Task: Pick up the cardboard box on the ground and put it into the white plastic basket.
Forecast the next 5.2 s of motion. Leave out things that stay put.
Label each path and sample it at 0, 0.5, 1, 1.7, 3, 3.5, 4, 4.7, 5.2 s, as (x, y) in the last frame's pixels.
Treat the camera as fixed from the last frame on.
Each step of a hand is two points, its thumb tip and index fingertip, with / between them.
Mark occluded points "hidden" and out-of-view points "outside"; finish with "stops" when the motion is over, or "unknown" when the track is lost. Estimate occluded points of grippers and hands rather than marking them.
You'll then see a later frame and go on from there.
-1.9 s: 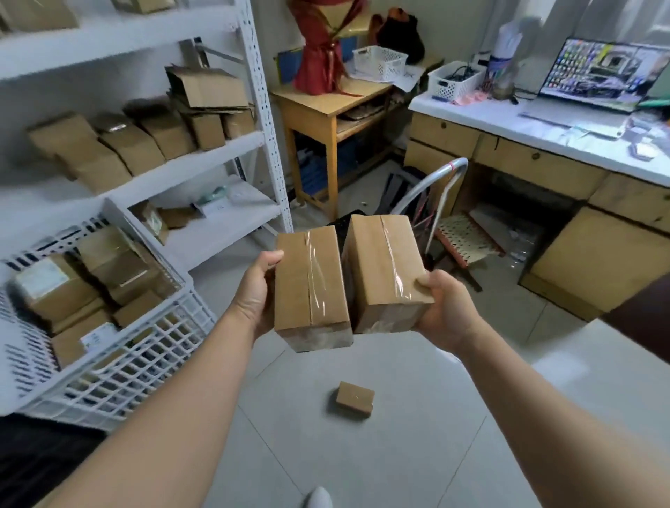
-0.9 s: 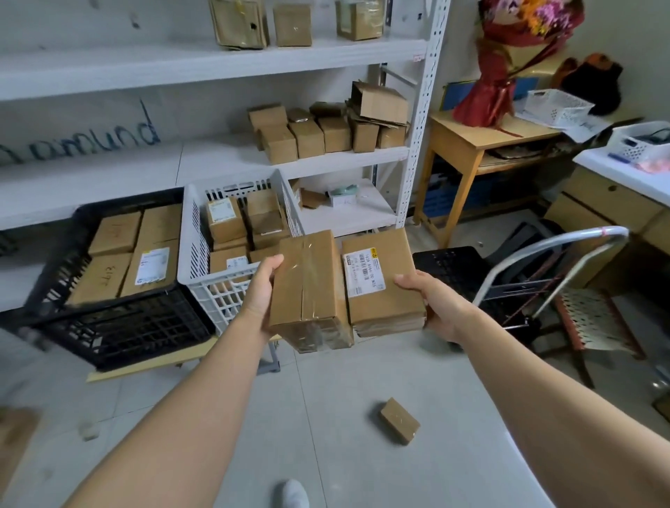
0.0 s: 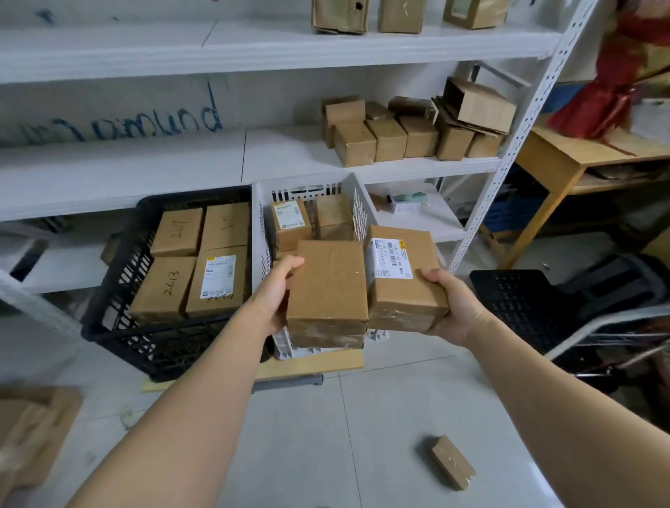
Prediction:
cardboard box with large blue-white label: (328, 291) (301, 255) (311, 245) (292, 248) stops
cardboard box with small white label: (403, 279) (375, 217) (351, 188) (318, 203) (325, 215) (344, 221) (342, 228) (337, 247) (334, 247)
left hand: (307, 258)/(315, 275) (274, 240)/(291, 250) (287, 239)/(295, 242) (288, 240)/(293, 243) (310, 215)/(314, 217) (334, 220)/(326, 222) (334, 231)/(323, 236) (327, 249)/(323, 257) (331, 231)/(326, 261)
right hand: (418, 274)/(409, 280) (395, 216)/(381, 223) (369, 193)/(350, 203) (335, 208)/(323, 213) (347, 233)/(340, 228) (372, 208)/(345, 223) (362, 216)/(356, 231) (357, 239)/(354, 246) (347, 248)/(349, 244)

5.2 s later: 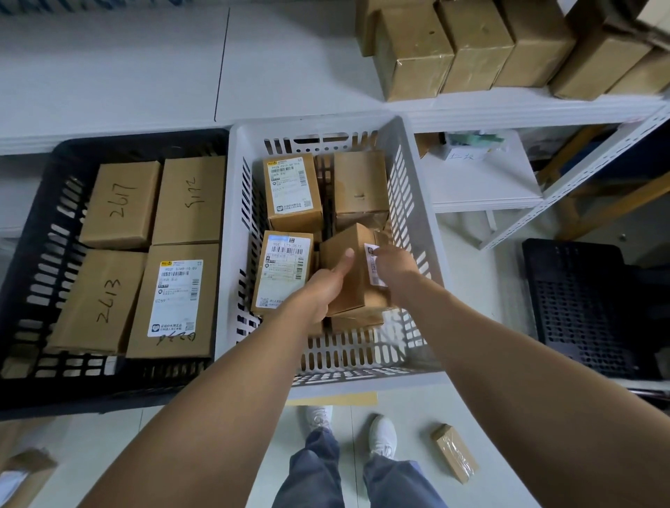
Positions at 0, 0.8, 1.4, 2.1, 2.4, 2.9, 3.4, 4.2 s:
small flat cardboard box: (454, 452) (454, 452) (454, 452) (454, 452) (454, 452) (455, 454) (535, 465) (587, 479)
left hand: (355, 243)/(341, 272) (335, 250)/(325, 239) (514, 290)/(522, 283) (568, 470)/(569, 483) (490, 444)/(489, 454) (458, 431)/(446, 428) (528, 421)/(523, 436) (487, 418)/(485, 398)
right hand: (376, 267)/(380, 252) (389, 266)/(389, 252) (556, 305)/(548, 320) outside (525, 482)/(518, 490) (481, 460)/(472, 463) (580, 477)/(562, 478) outside/(668, 444)

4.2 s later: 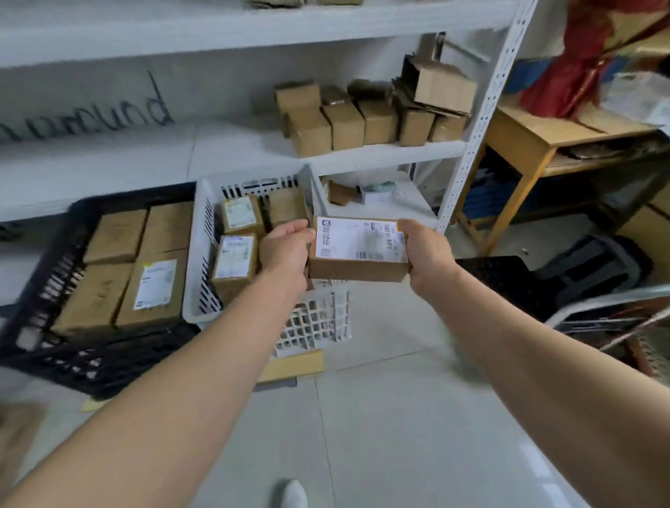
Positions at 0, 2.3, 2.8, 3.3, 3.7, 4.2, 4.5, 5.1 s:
cardboard box with large blue-white label: (234, 262) (234, 262) (234, 262) (234, 262) (238, 261) (246, 262) stops
small flat cardboard box: (359, 248) hidden (258, 324) stops

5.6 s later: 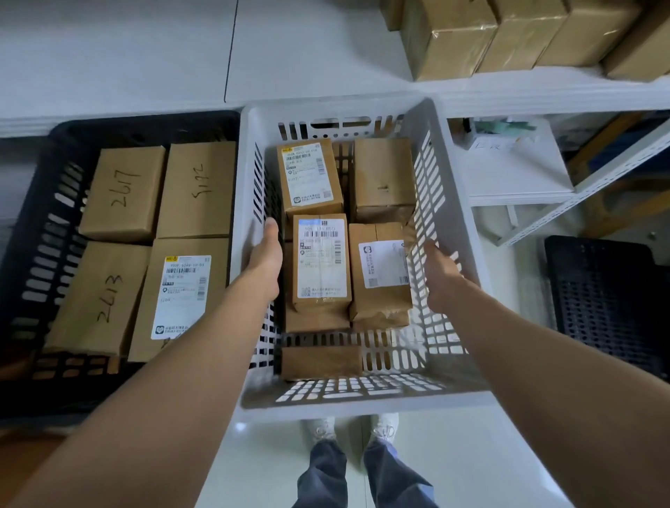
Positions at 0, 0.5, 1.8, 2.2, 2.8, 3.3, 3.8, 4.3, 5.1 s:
cardboard box with large blue-white label: (320, 261) (320, 261) (309, 262) (305, 264) (308, 273) stops
left hand: (273, 215)/(282, 247) (319, 189)/(307, 184) (301, 246)/(287, 243) (322, 238)/(270, 243) (284, 253)/(287, 252) (348, 244)/(355, 238) (361, 277)/(366, 267) (313, 191)/(310, 187) (296, 159)/(291, 181)
right hand: (425, 245)/(427, 261) (404, 203)/(402, 219) (337, 228)/(328, 230) (322, 241)/(323, 236) (327, 246)/(328, 240) (397, 240)/(405, 222) (402, 245)/(412, 241) (409, 200)/(415, 205) (422, 174)/(424, 187)

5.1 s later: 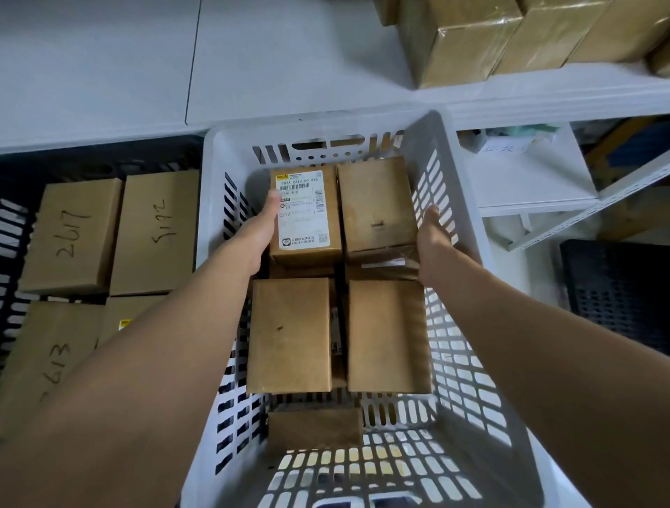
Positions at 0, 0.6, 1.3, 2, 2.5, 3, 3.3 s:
cardboard box with large blue-white label: (290, 334) (290, 334) (299, 332) (322, 326) (323, 319) stops
cardboard box with small white label: (388, 335) (388, 335) (388, 335) (396, 319) (402, 322) stops
small flat cardboard box: (315, 428) (315, 428) (315, 428) (315, 428) (315, 428) (334, 428) (376, 400)
left hand: (275, 190)/(272, 211) (252, 188)/(273, 220) (255, 283)/(254, 317) (295, 283)/(300, 310) (250, 336)/(274, 345) (273, 381)/(291, 389) (289, 380)/(316, 383)
right hand: (427, 202)/(430, 213) (431, 219)/(431, 232) (438, 310)/(431, 336) (438, 319)/(422, 336) (400, 395)/(396, 385) (374, 414)/(367, 414) (413, 373)/(403, 375)

